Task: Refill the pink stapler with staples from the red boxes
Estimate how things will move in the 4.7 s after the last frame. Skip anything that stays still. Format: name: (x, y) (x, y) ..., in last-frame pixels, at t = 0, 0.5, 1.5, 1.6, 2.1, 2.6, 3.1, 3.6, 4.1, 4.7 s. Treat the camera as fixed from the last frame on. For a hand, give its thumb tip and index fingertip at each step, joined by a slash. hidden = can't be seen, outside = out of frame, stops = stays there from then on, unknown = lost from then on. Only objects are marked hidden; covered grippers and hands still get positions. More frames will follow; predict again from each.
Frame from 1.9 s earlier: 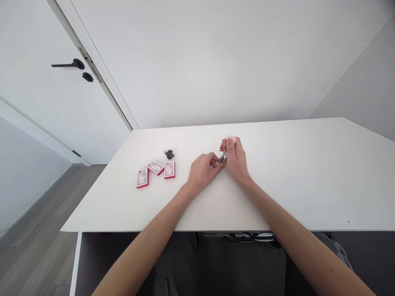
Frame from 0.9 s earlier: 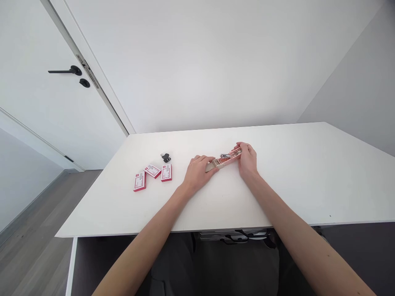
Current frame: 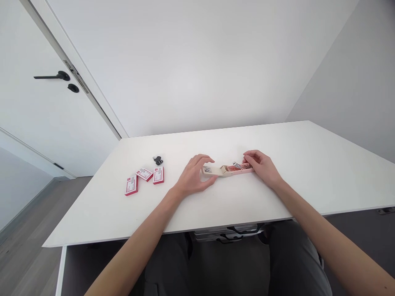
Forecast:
red and white staple box: (159, 174) (167, 180) (189, 194) (195, 198) (232, 194) (235, 198) (241, 189) (243, 184) (244, 184) (246, 186)
left hand: (215, 176)/(215, 164) (176, 170)/(172, 162) (187, 196)/(185, 182) (198, 200)/(195, 183) (238, 202)/(235, 184) (240, 207)/(241, 190) (225, 190)/(225, 180) (222, 190)/(227, 182) (226, 192)/(227, 182) (228, 190)/(227, 188)
right hand: (245, 155)/(245, 156) (252, 156)/(250, 155) (265, 175)/(263, 170) (264, 176)/(260, 173) (244, 195)/(244, 191) (241, 196)/(239, 194) (251, 185)/(246, 185) (256, 182)/(251, 183) stops

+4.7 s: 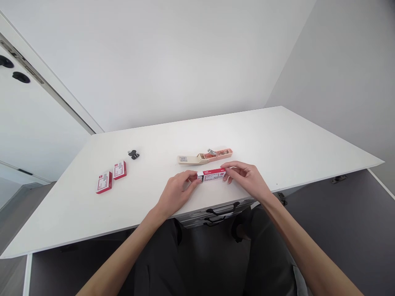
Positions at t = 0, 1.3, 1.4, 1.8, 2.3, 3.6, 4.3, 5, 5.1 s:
red and white staple box: (214, 174) (151, 173) (146, 175) (136, 170) stops
silver strip of staples: (199, 178) (200, 182) (200, 182) (200, 182) (200, 182) (215, 160) (217, 163) stops
left hand: (199, 180)/(200, 178) (140, 167)/(142, 173) (135, 166)/(138, 168) (144, 170)/(142, 168) (168, 169)/(169, 158) (187, 160)/(186, 158) stops
right hand: (225, 169)/(221, 169) (224, 171)/(220, 170) (225, 170)/(220, 171) (225, 169)/(220, 171) (211, 184)/(209, 178) (214, 163)/(214, 159) (216, 165)/(222, 166) (216, 167)/(223, 168) (215, 168)/(223, 167)

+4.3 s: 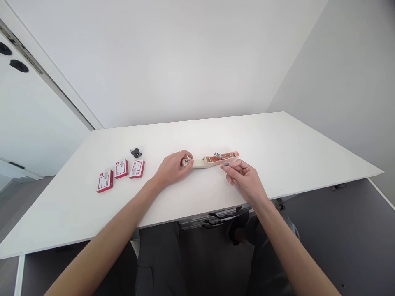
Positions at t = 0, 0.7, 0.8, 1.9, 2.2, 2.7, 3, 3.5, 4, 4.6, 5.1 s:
pink stapler: (211, 160) (212, 160) (212, 161) (208, 162) (207, 162) (207, 162) (207, 162) (213, 162) (204, 160) (193, 162) (223, 159)
silver strip of staples: (225, 165) (224, 167) (224, 167) (218, 155) (218, 156) (216, 156) (216, 157) hidden hidden hidden hidden
left hand: (192, 161)/(191, 161) (193, 163)/(192, 161) (193, 163)/(192, 161) (192, 164)/(193, 163) (192, 164)/(193, 163) (192, 164)/(192, 163) (191, 164)/(192, 163) (192, 164)/(193, 164) (196, 171)/(195, 166) (197, 173)/(192, 168) (188, 164)/(188, 155)
right hand: (224, 167)/(229, 169) (224, 170)/(230, 171) (223, 171)/(230, 170) (217, 160)/(220, 156) (216, 160)/(221, 157) (215, 160)/(220, 158) (215, 159)/(217, 159) (229, 161)/(233, 153) (203, 156)/(205, 151) (194, 165)/(192, 162) (223, 173)/(229, 166)

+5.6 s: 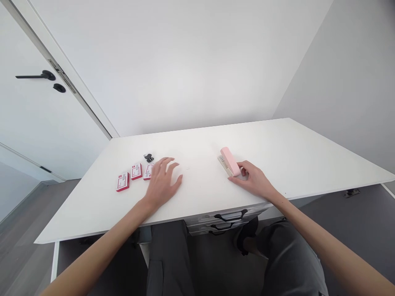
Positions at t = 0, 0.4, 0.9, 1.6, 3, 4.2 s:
red and white staple box: (148, 172) (148, 172) (165, 169) (212, 169) (220, 168) (221, 175)
red and white staple box: (136, 171) (136, 171) (155, 180) (203, 178) (210, 173) (220, 174)
red and white staple box: (123, 182) (127, 179) (154, 173) (203, 171) (209, 166) (219, 166)
left hand: (180, 175)/(181, 165) (144, 182)/(135, 163) (165, 178)/(161, 163) (213, 179)/(208, 162) (221, 177)/(212, 149) (218, 178)/(209, 151)

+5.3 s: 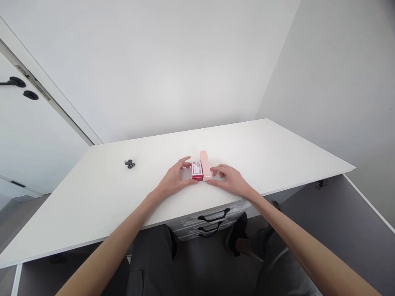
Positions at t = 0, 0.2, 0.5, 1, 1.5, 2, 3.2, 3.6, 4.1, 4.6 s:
pink stapler: (206, 165) (205, 165) (205, 165) (205, 165) (205, 165) (205, 165) (211, 166) (222, 161) (246, 152) (256, 151)
red and white staple box: (197, 179) (197, 180) (197, 180) (197, 180) (197, 180) (197, 180) (206, 181) (219, 176) (242, 165) (250, 164)
red and white staple box: (197, 178) (197, 178) (197, 178) (197, 178) (197, 178) (197, 178) (206, 180) (219, 174) (242, 164) (250, 162)
red and white staple box: (197, 169) (196, 169) (196, 169) (196, 169) (196, 169) (196, 169) (204, 172) (217, 167) (240, 157) (249, 156)
black binder clips: (130, 164) (130, 164) (130, 164) (162, 161) (193, 159) (194, 160) (197, 162) (208, 158) (230, 150) (241, 148)
left hand: (198, 182)/(192, 158) (187, 173)/(182, 156) (137, 166)/(132, 156) (153, 171)/(158, 154) (180, 169)/(188, 150) (167, 164)/(168, 153) (148, 168)/(152, 159) stops
right hand: (208, 181)/(208, 173) (208, 182)/(208, 173) (207, 179)/(209, 171) (207, 178)/(209, 171) (206, 178)/(206, 173) (210, 172)/(210, 167) (172, 171)/(182, 160) (186, 166)/(193, 156) (211, 155)/(217, 147) (218, 151)/(225, 145)

